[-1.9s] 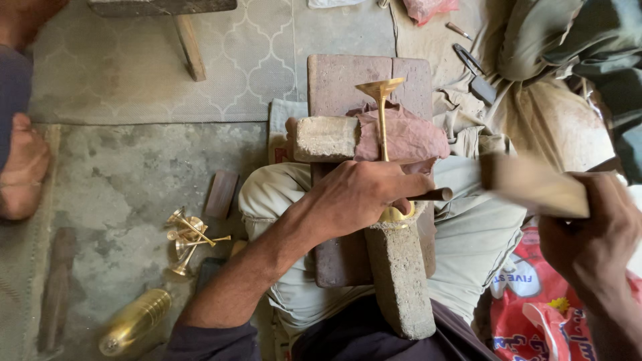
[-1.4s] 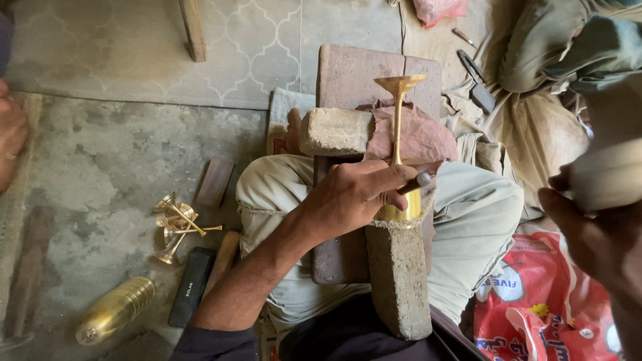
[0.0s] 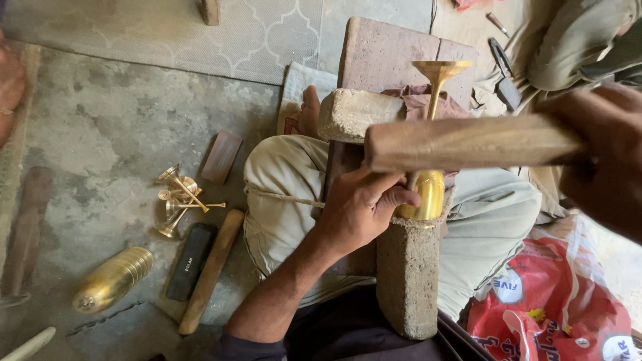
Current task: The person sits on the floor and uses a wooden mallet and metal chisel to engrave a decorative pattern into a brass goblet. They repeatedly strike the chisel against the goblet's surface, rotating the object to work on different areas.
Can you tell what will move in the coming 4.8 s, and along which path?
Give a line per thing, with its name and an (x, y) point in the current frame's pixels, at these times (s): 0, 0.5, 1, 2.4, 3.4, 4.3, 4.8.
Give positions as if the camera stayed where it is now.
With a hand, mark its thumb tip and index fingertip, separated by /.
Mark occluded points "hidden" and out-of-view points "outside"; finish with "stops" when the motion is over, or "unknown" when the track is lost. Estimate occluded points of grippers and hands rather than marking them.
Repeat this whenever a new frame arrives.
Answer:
wooden mallet: (476, 143) (468, 119) (438, 133) (576, 97) (471, 161) (486, 175) (482, 175)
metal chisel: (411, 182) (404, 176) (389, 178) (446, 136) (462, 159) (454, 169) (451, 178)
left hand: (415, 194)/(414, 173) (413, 193)/(407, 176) (404, 191)/(393, 175) (456, 156)/(442, 130) (453, 173)/(463, 149) (435, 179)/(455, 161) (430, 181)/(466, 160)
right hand: (553, 150)/(552, 131) (551, 135)/(527, 109) (524, 127)/(504, 101) (557, 156)/(589, 127) (501, 194)/(506, 176) (511, 207)/(521, 187) (515, 211)/(529, 193)

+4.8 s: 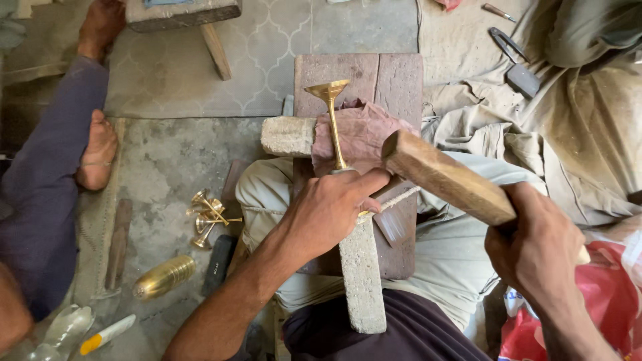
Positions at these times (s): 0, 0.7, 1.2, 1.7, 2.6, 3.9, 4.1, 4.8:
wooden mallet: (453, 180) (544, 146) (479, 114) (326, 92) (343, 97) (396, 180) (389, 184) (537, 135)
metal chisel: (381, 188) (296, 168) (323, 168) (320, 171) (322, 183) hidden hidden (306, 174)
left hand: (363, 193)/(392, 169) (316, 177)/(305, 169) (338, 182)/(328, 173) (337, 183)/(324, 167) (339, 193)/(330, 189) (358, 208)/(348, 208) (362, 217)/(351, 212) (319, 181)/(315, 173)
right hand: (496, 217)/(509, 195) (507, 216)/(530, 195) (496, 184)/(518, 155) (426, 109)/(393, 73) (442, 111)/(406, 68) (496, 168)/(471, 118) (484, 178)/(455, 141) (491, 144)/(491, 99)

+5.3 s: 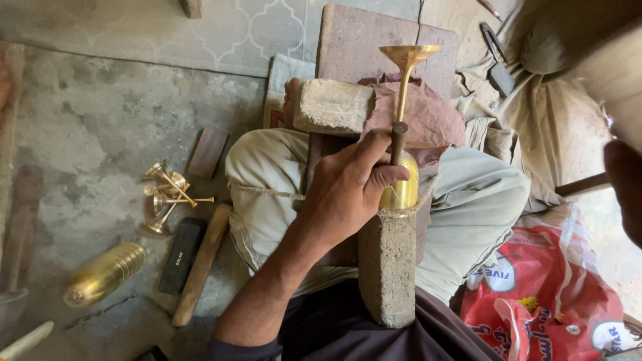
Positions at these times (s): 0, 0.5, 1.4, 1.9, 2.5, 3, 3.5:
wooden mallet: (610, 70) (489, 128) (494, 168) (488, 181) (595, 247) (639, 112) (471, 104)
metal chisel: (397, 148) (407, 163) (406, 182) (402, 192) (414, 215) (380, 158) (393, 163)
left hand: (409, 169)/(400, 140) (420, 177)/(407, 161) (400, 188)/(418, 163) (392, 191)/(424, 168) (398, 207)/(419, 202) (394, 175)/(380, 165) (404, 178)/(395, 153)
right hand: (555, 132)/(556, 88) (575, 141)/(579, 113) (560, 200)/(573, 176) (552, 207)/(572, 183) (553, 221)/(579, 202) (587, 198)/(597, 196) (567, 125)/(570, 87)

